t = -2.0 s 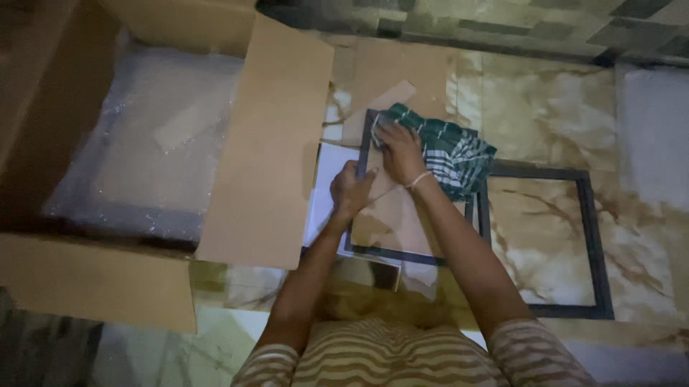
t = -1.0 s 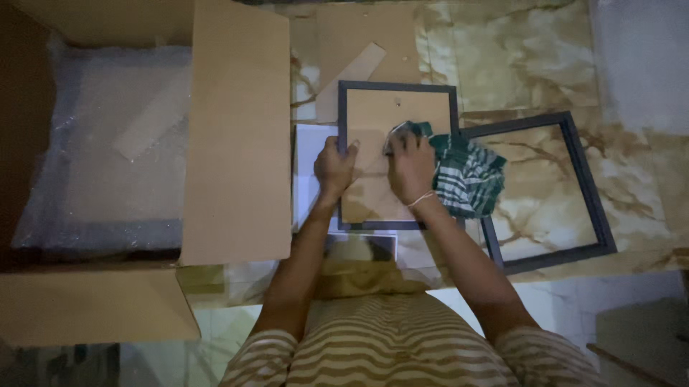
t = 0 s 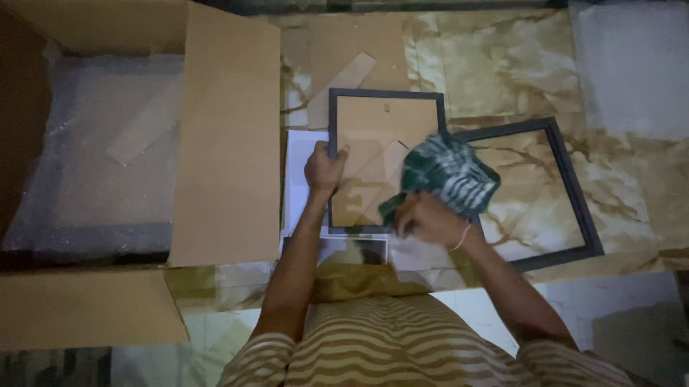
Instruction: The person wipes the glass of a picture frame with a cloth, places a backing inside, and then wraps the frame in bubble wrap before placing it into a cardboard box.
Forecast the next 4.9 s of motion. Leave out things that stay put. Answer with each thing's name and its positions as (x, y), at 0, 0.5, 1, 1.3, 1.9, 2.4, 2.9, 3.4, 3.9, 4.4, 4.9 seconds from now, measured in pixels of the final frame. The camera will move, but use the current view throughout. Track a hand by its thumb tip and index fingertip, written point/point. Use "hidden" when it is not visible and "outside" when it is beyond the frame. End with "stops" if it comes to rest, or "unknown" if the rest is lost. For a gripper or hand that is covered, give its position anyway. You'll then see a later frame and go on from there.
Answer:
black picture frame with brown backing: (388, 161) (388, 162) (386, 163) (382, 163) (438, 154) (482, 170) (489, 186) (537, 169) stops
green and white checked cloth: (445, 177) (508, 201) (508, 201) (508, 201) (508, 201) hidden hidden hidden hidden hidden hidden
long bubble wrap sheet: (635, 70) (635, 70) (635, 70) (635, 70) (635, 70) (635, 70) (635, 70) (563, 120) (533, 108) (531, 95) (528, 94)
folded bubble wrap sheet: hidden hidden hidden hidden hidden hidden hidden (594, 119) (565, 107) (621, 83) (640, 74)
left hand: (344, 153)/(331, 152) (345, 151)/(330, 149) (337, 147)/(329, 148) (333, 142)/(329, 145) (389, 134)/(380, 137) (440, 144)/(430, 154) (454, 148)/(442, 149) (519, 135)/(502, 133) (496, 129)/(484, 122) (485, 126)/(478, 123) (467, 144)/(463, 131)
right hand: (399, 228)/(395, 228) (442, 174)/(434, 162) (437, 159)/(451, 152) (433, 140)/(443, 138) (501, 127)/(503, 119) (549, 147)/(550, 138) (571, 145)/(571, 141) (532, 157)/(530, 145) (605, 130)/(620, 119) (641, 107)/(658, 90) (680, 101)/outside

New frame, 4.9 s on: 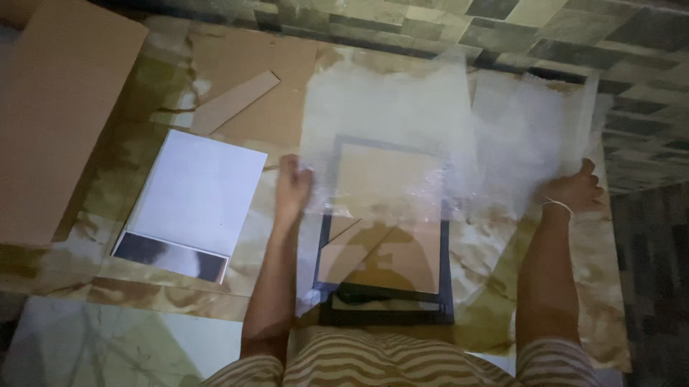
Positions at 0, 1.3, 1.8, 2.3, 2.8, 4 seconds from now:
long bubble wrap sheet: (385, 140) (351, 123) (350, 127) (353, 131) (354, 126) (337, 129)
folded bubble wrap sheet: (527, 145) (538, 163) stops
left hand: (306, 175)/(306, 162) (386, 189)/(388, 167) (394, 184)/(387, 168) (388, 193)/(385, 175) (393, 193)/(386, 172) (391, 125)/(379, 118)
right hand: (560, 180)/(589, 162) (422, 184)/(437, 151) (470, 155)/(473, 147) (441, 110)/(443, 106) (453, 100)/(453, 99) (402, 138)/(395, 127)

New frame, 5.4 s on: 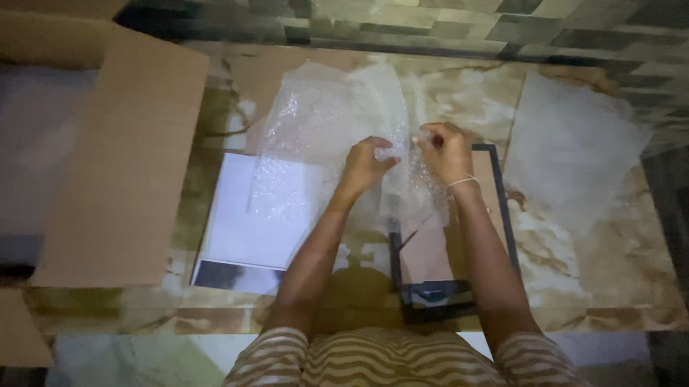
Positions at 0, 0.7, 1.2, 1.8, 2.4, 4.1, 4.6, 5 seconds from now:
long bubble wrap sheet: (344, 145) (351, 153) (343, 164) (360, 147) (364, 128) (479, 139) (417, 155) (417, 155)
left hand: (389, 162)/(390, 145) (305, 162)/(309, 147) (400, 148)/(409, 138) (394, 98)/(395, 103) (263, 69)/(267, 59) (351, 202)/(357, 196) (272, 201)/(268, 186) (337, 237)/(347, 231)
right hand: (424, 138)/(422, 128) (456, 142)/(454, 139) (404, 142)/(404, 138) (414, 162)/(410, 129) (524, 147)/(504, 143) (562, 187)/(568, 188) (542, 233)/(546, 234) (492, 226)/(505, 232)

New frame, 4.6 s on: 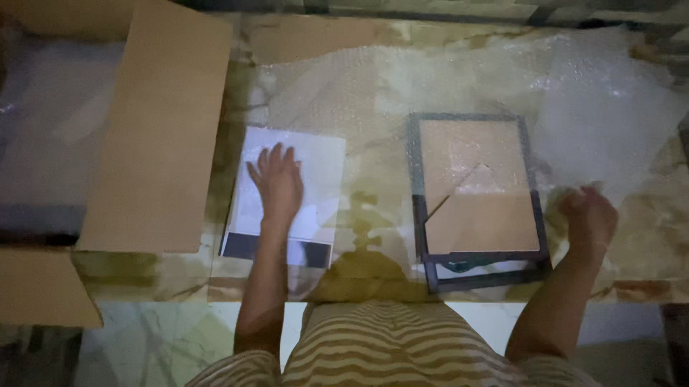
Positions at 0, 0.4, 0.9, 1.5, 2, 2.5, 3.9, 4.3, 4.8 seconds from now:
black picture frame with brown backing: (476, 186) (472, 186) (478, 197) (514, 225) (563, 272) (569, 238) (373, 117) (375, 127) (388, 120)
left hand: (295, 166)/(291, 150) (361, 203)/(373, 196) (446, 221)/(429, 201) (464, 226)/(448, 205) (507, 273)/(492, 247) (513, 249)/(492, 215) (313, 131)/(306, 119) (318, 132)/(309, 120) (256, 141)/(254, 148)
right hand: (571, 203)/(575, 204) (521, 194)/(533, 201) (524, 199)/(538, 206) (569, 222)/(573, 224) (623, 266)/(613, 257) (639, 235)/(631, 224) (435, 101)/(430, 113) (435, 108)/(430, 129) (451, 103)/(443, 118)

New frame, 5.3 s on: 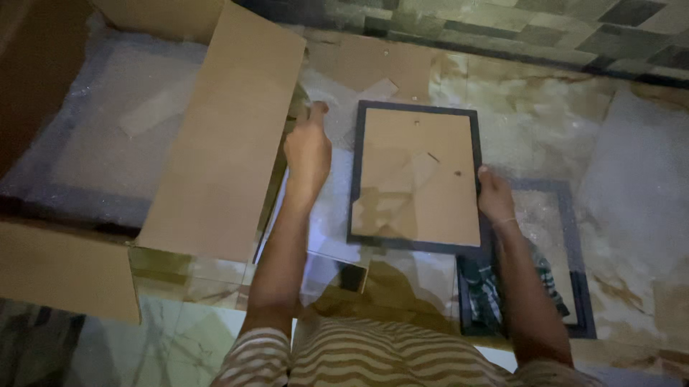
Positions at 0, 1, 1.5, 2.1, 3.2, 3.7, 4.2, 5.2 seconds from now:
black picture frame with brown backing: (417, 174) (394, 155) (391, 155) (393, 168) stops
long bubble wrap sheet: (484, 161) (449, 165) (445, 167) (446, 166) (446, 181) (465, 187) (484, 180) (437, 162)
left hand: (317, 130)/(322, 113) (433, 150)/(445, 140) (451, 164)/(455, 152) (470, 179)/(458, 176) (466, 193)/(467, 188) (487, 210)/(503, 184) (631, 189)/(606, 161) (405, 155)/(395, 140)
right hand: (480, 167)/(476, 173) (463, 154)/(451, 168) (459, 161)/(450, 170) (483, 162)/(486, 165) (587, 172)/(606, 177) (638, 178)/(620, 166) (605, 169)/(626, 135) (516, 178)/(525, 166)

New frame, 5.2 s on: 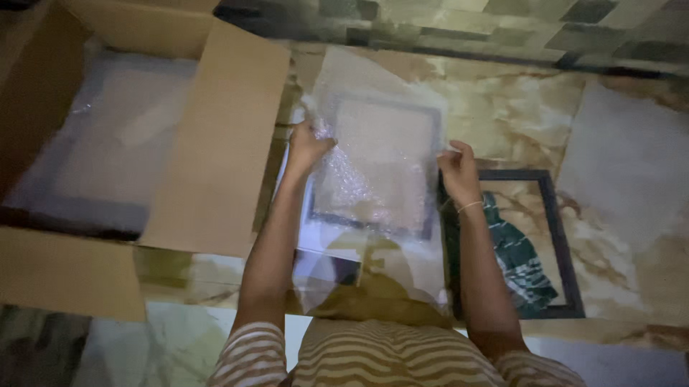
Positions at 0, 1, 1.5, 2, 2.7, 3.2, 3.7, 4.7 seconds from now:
black picture frame with brown backing: (378, 163) (397, 149) (413, 150) (412, 154) (401, 156) (403, 155) (402, 158) (385, 183)
long bubble wrap sheet: (377, 151) (390, 146) (409, 147) (412, 151) (401, 151) (402, 151) (401, 155) (384, 176)
left hand: (333, 143)/(324, 131) (329, 142)/(327, 141) (334, 153)/(325, 125) (340, 145)/(345, 133) (340, 138)/(345, 137) (325, 141)/(345, 141) (333, 152)/(347, 150) (301, 179)/(296, 171)
right hand: (441, 156)/(450, 144) (463, 142)/(462, 146) (486, 137)/(481, 145) (484, 141)/(480, 149) (474, 142)/(466, 150) (475, 146)/(468, 151) (477, 148)/(474, 151) (483, 154)/(484, 164)

